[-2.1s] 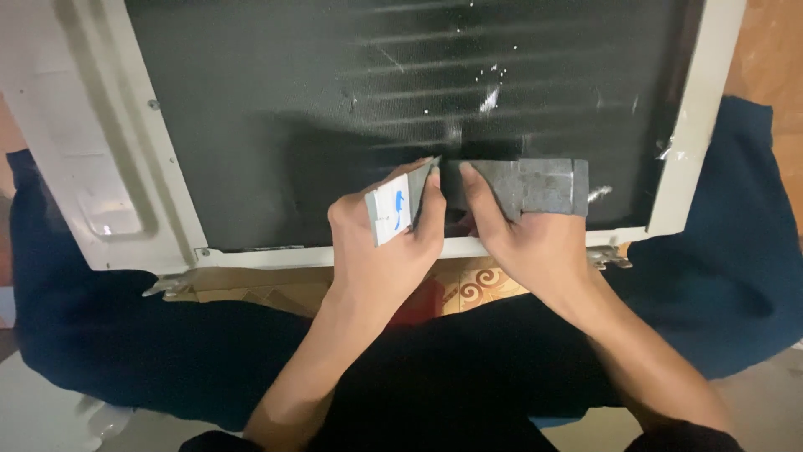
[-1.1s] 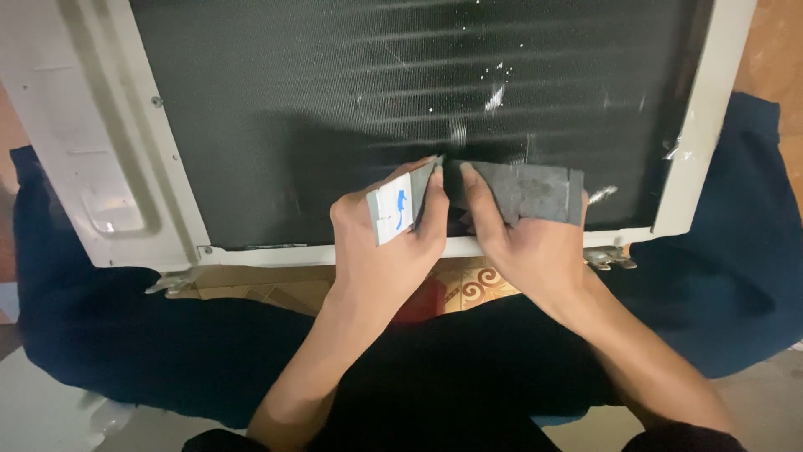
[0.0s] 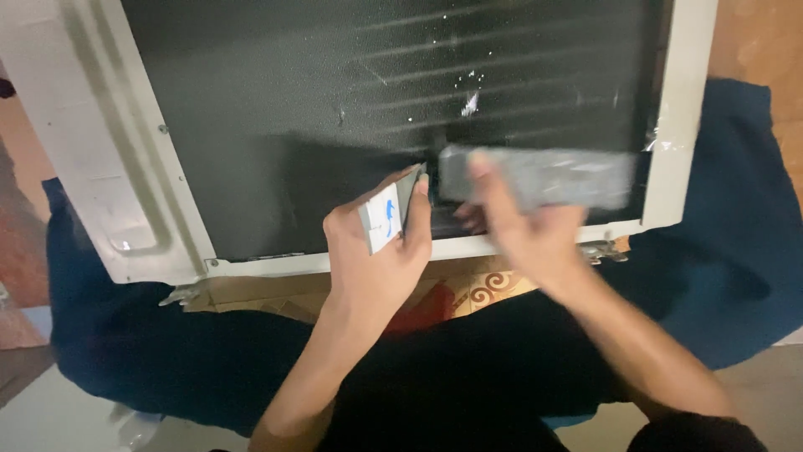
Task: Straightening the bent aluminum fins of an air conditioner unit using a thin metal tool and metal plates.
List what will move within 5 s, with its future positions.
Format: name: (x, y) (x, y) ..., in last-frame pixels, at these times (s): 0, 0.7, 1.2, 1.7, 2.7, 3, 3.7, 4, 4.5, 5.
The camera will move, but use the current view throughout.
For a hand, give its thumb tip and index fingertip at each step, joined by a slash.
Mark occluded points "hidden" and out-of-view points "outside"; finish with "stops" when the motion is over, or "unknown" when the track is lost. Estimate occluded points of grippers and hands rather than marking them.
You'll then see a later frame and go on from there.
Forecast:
metal plate with white and blue label: (389, 211) (373, 207) (379, 208) stops
gray galvanized metal plate: (536, 177) (598, 146) (590, 149) (508, 183) (488, 169) (491, 151) (504, 179) (503, 178) (495, 184) (492, 186)
right hand: (481, 165)/(475, 190) (537, 132)/(538, 136) (527, 136)/(527, 137) (459, 177)/(460, 186) (448, 173)/(453, 174) (445, 173)/(450, 176) (457, 169)/(455, 182) (457, 171)/(457, 181) (448, 169)/(448, 192) (445, 177)/(446, 188)

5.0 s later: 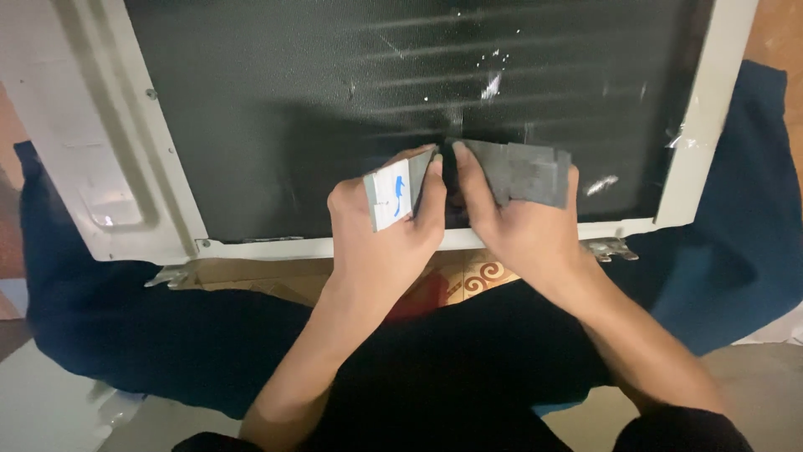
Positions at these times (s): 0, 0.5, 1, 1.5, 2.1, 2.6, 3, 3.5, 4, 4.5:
metal plate with white and blue label: (398, 190) (404, 188) (385, 196) (392, 196) (397, 189) (398, 190) (399, 189) (413, 189) (421, 193) (374, 206)
gray galvanized metal plate: (513, 172) (529, 163) (616, 152) (615, 149) (530, 172) (525, 175) (522, 176) (520, 176) (560, 167) (588, 167)
right hand: (463, 160)/(463, 172) (473, 157)/(467, 170) (563, 135)/(562, 135) (554, 140)/(561, 121) (474, 167)/(476, 176) (471, 167)/(473, 172) (470, 164)/(470, 180) (469, 168)/(463, 178) (497, 156)/(488, 162) (534, 146)/(533, 149)

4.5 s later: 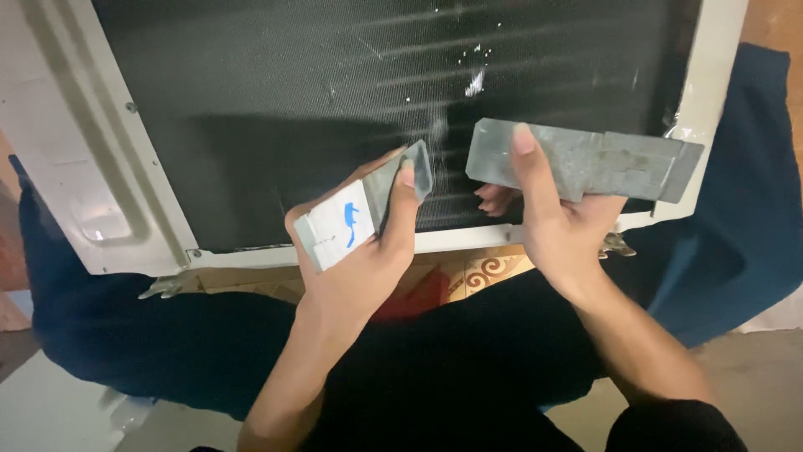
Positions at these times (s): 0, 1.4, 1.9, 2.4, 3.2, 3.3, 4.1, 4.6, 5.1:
metal plate with white and blue label: (358, 211) (381, 195) (380, 198) (380, 199) (379, 197) (378, 197) (367, 207) (368, 204) (373, 203)
gray galvanized metal plate: (582, 162) (520, 172) (519, 169) (513, 171) (514, 179) (514, 178) (637, 155) (602, 161) (592, 156)
left hand: (405, 176)/(403, 162) (414, 171)/(411, 152) (414, 173)/(414, 155) (415, 172)/(416, 155) (417, 174)/(418, 158) (416, 175)/(419, 159) (413, 180)/(410, 159) stops
right hand: (524, 141)/(524, 143) (463, 162)/(471, 170) (459, 161)/(468, 167) (454, 165)/(458, 161) (457, 166)/(460, 172) (457, 167)/(458, 176) (578, 137)/(603, 119) (535, 151)/(546, 130) (526, 147)/(537, 133)

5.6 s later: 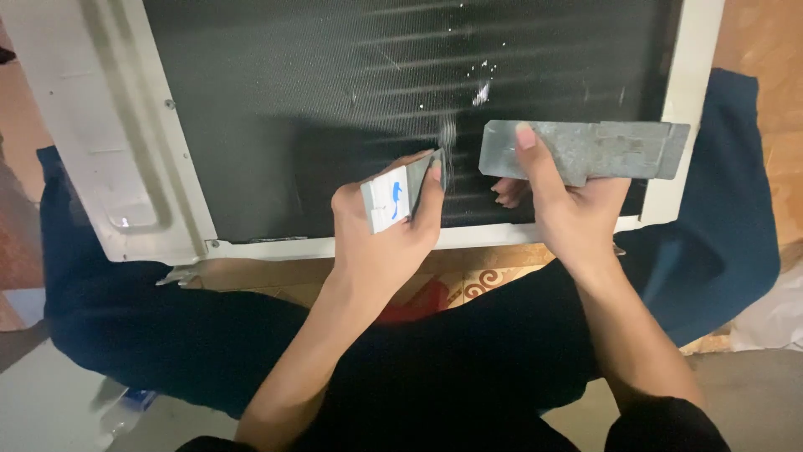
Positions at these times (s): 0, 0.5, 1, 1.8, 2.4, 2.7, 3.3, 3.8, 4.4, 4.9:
gray galvanized metal plate: (582, 151) (570, 156) (522, 169) (524, 178) (521, 177) (516, 184) (514, 179) (514, 175) (518, 169) (571, 182)
right hand: (528, 138)/(533, 134) (511, 152)/(518, 142) (466, 160)/(464, 202) (470, 170)/(472, 195) (466, 166)/(470, 203) (465, 180)/(465, 185) (466, 166)/(461, 183) (464, 161)/(451, 177) (469, 160)/(470, 172) (525, 161)/(523, 167)

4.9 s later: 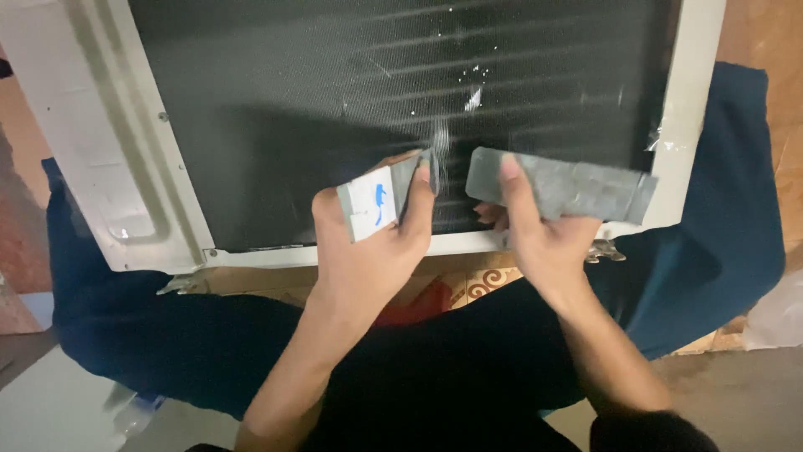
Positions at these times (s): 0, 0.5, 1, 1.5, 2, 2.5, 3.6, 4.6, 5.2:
metal plate with white and blue label: (381, 198) (380, 190) (387, 191) (391, 191) (391, 190) (389, 193) (394, 183) (364, 202) (355, 205)
gray galvanized metal plate: (560, 187) (546, 185) (512, 175) (513, 173) (504, 183) (507, 177) (526, 167) (526, 163) (553, 171)
left hand: (420, 175)/(419, 167) (415, 173)/(416, 161) (424, 173)/(407, 156) (427, 173)/(410, 155) (425, 175)/(408, 158) (421, 172)/(415, 165) (423, 165)/(413, 162) (408, 177)/(399, 178) (408, 190)/(405, 181)
right hand: (512, 167)/(512, 172) (492, 170)/(499, 167) (453, 155)/(447, 188) (452, 156)/(448, 174) (448, 161)/(437, 183) (452, 163)/(447, 203) (469, 147)/(462, 195) (472, 144)/(463, 185) (495, 147)/(490, 182)

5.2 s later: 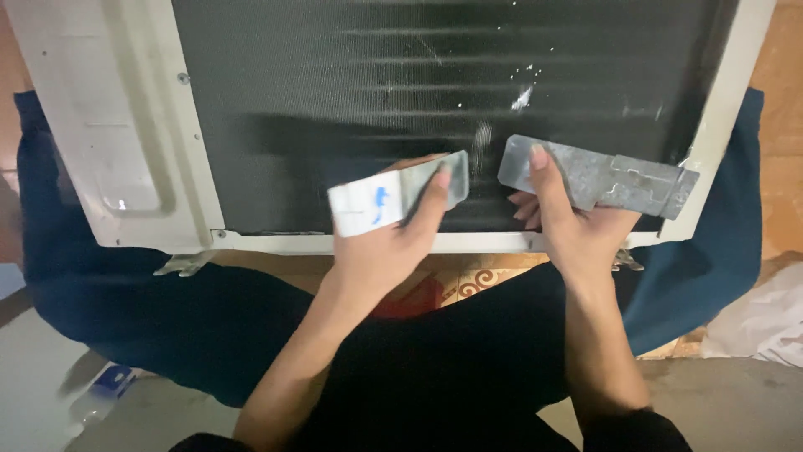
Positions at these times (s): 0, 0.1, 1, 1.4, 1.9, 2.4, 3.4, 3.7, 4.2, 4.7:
metal plate with white and blue label: (394, 196) (408, 196) (419, 192) (426, 200) (425, 206) (441, 200) (449, 191) (457, 184) (436, 177) (436, 177)
gray galvanized metal plate: (597, 178) (600, 179) (592, 184) (593, 183) (590, 180) (569, 185) (576, 176) (574, 181) (563, 174) (562, 177)
left hand: (452, 184)/(447, 175) (461, 179)/(458, 165) (467, 172)/(465, 160) (472, 189)/(469, 178) (472, 195)/(468, 184) (477, 177)/(471, 169) (479, 171)/(472, 169) (481, 164)/(475, 161) (470, 163)/(461, 173) (470, 161)/(462, 176)
right hand: (541, 148)/(528, 183) (543, 149)/(527, 183) (532, 156)/(523, 179) (532, 153)/(522, 178) (528, 154)/(519, 179) (515, 163)/(508, 192) (520, 165)/(522, 185) (521, 162)/(514, 209) (520, 157)/(509, 199) (519, 157)/(507, 191)

